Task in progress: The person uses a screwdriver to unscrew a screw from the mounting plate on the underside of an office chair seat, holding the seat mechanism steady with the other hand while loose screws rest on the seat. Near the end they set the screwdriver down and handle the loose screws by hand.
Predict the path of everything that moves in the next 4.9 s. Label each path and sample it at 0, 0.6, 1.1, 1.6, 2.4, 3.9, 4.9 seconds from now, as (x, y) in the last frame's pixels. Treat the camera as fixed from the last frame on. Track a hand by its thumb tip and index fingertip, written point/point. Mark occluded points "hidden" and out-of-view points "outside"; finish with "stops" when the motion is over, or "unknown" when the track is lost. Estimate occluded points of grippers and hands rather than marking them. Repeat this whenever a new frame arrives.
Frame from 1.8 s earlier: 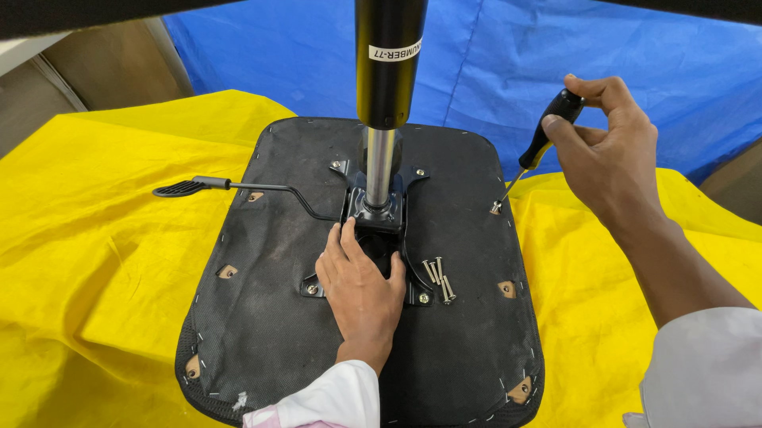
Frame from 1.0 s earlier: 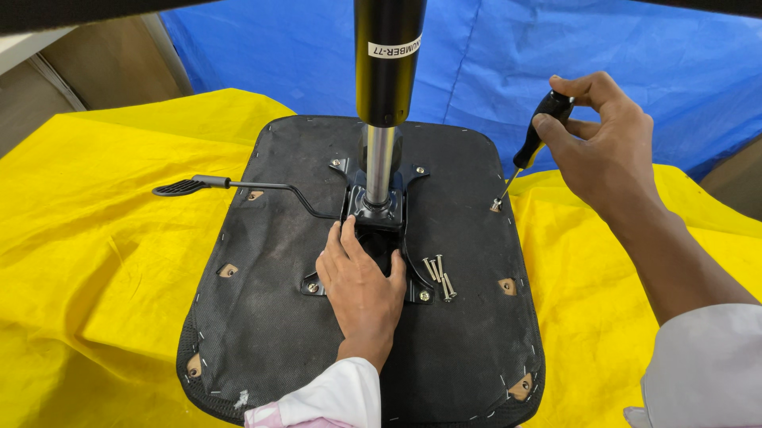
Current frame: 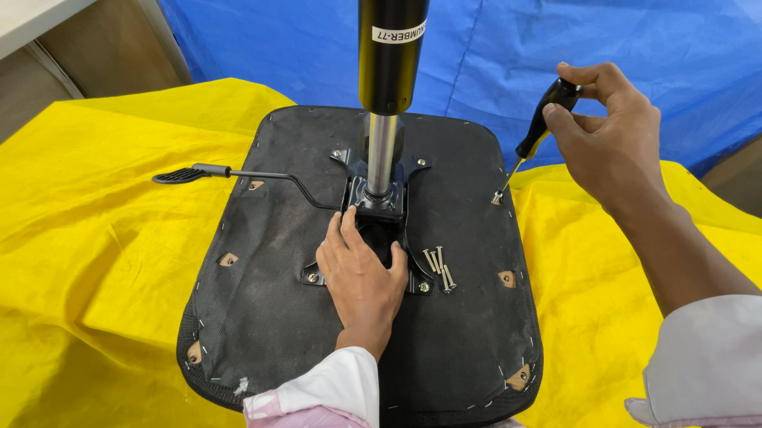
silver screw: (497, 199) (498, 197) (499, 196) (498, 194) (494, 195) (480, 190) (480, 190)
right hand: (553, 110)/(565, 75) (548, 108)/(555, 71) (552, 109)/(559, 72) (553, 110)/(558, 74) (557, 117)/(563, 87) (541, 117)/(564, 81) (538, 103)/(554, 76)

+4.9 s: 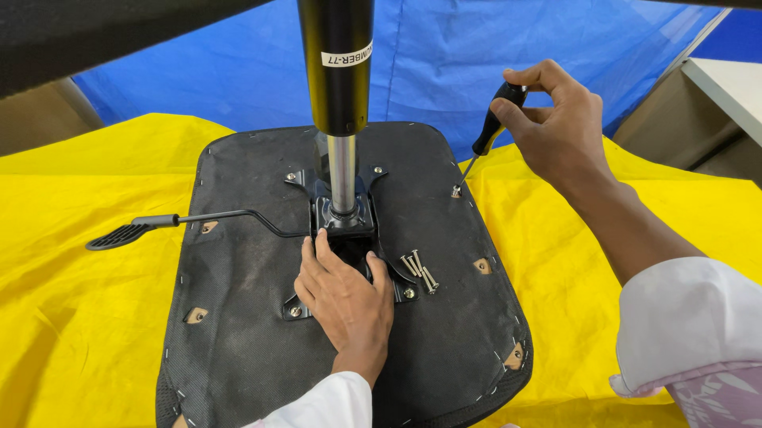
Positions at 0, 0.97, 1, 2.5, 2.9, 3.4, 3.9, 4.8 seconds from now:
right hand: (499, 104)/(508, 77) (500, 98)/(500, 67) (501, 98)/(502, 67) (506, 104)/(510, 73) (506, 98)/(519, 61) (512, 95)/(513, 64) (510, 101)/(509, 68) (512, 101)/(515, 73)

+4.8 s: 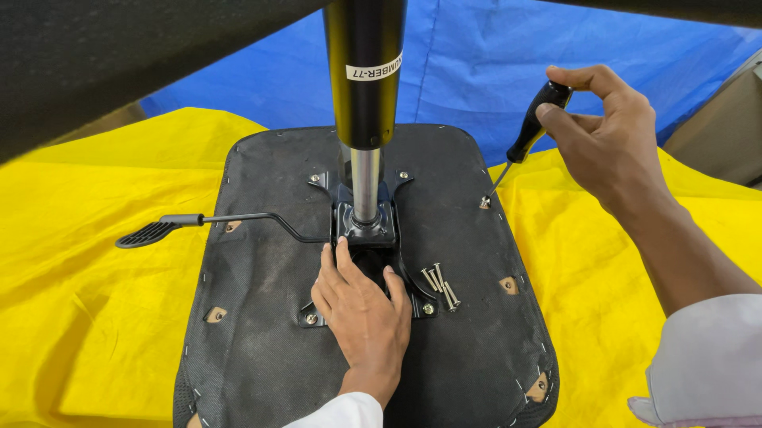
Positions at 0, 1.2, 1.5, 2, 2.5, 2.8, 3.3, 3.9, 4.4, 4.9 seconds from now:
right hand: (547, 114)/(552, 83) (540, 108)/(549, 82) (543, 110)/(551, 78) (541, 116)/(548, 83) (539, 116)/(531, 114) (542, 146)/(526, 131) (524, 153)/(518, 136) (528, 141)/(517, 132) (527, 142)/(517, 129) (545, 143)/(524, 130)

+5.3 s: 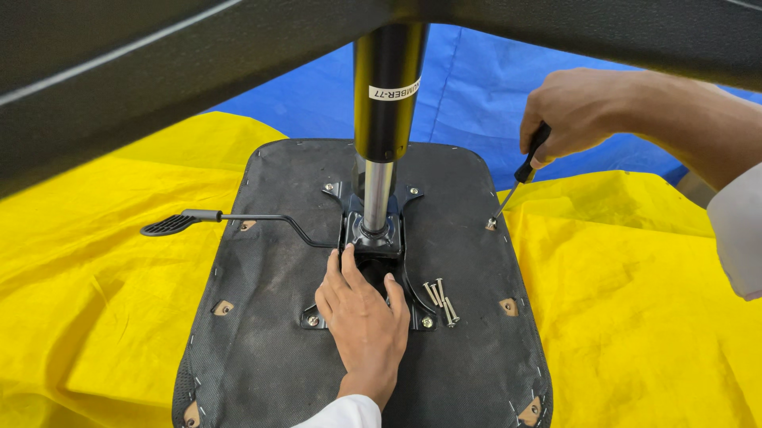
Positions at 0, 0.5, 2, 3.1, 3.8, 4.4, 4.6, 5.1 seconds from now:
right hand: (540, 166)/(529, 152) (561, 172)/(538, 160) (548, 181)/(534, 149) (545, 167)/(531, 155) (542, 164)/(532, 153) (544, 168)/(528, 152) (538, 161)/(519, 148) (538, 168)/(538, 152)

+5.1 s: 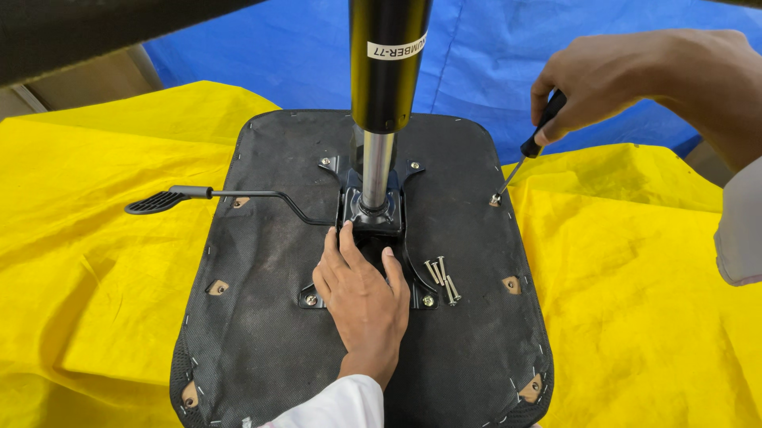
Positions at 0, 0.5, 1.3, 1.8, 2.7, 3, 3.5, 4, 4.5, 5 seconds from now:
right hand: (546, 143)/(547, 126) (543, 137)/(544, 120) (541, 120)/(540, 103) (520, 104)/(519, 74) (570, 101)/(583, 67) (568, 104)/(578, 76) (564, 104)/(571, 66) (566, 106)/(580, 68) (562, 99)/(579, 68) (572, 105)/(579, 77)

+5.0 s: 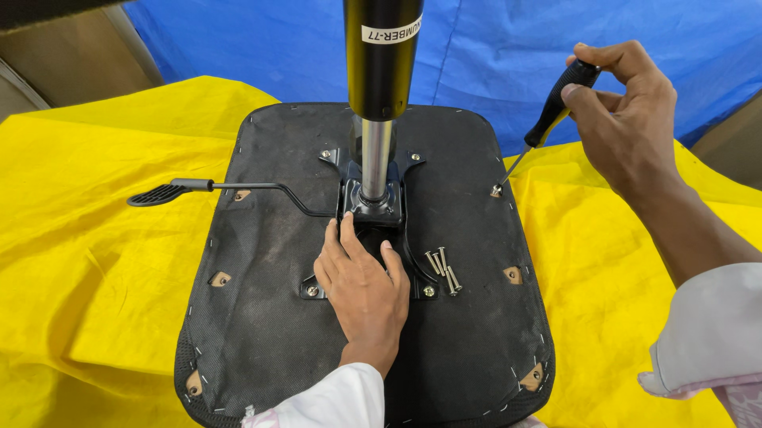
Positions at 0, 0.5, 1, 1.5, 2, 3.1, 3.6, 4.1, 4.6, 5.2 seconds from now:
right hand: (573, 90)/(581, 61) (559, 85)/(568, 54) (563, 80)/(571, 50) (575, 89)/(577, 52) (568, 88)/(579, 57) (563, 89)/(578, 57) (558, 85)/(568, 47) (564, 81)/(565, 46) (573, 86)/(576, 46) (582, 85)/(580, 52)

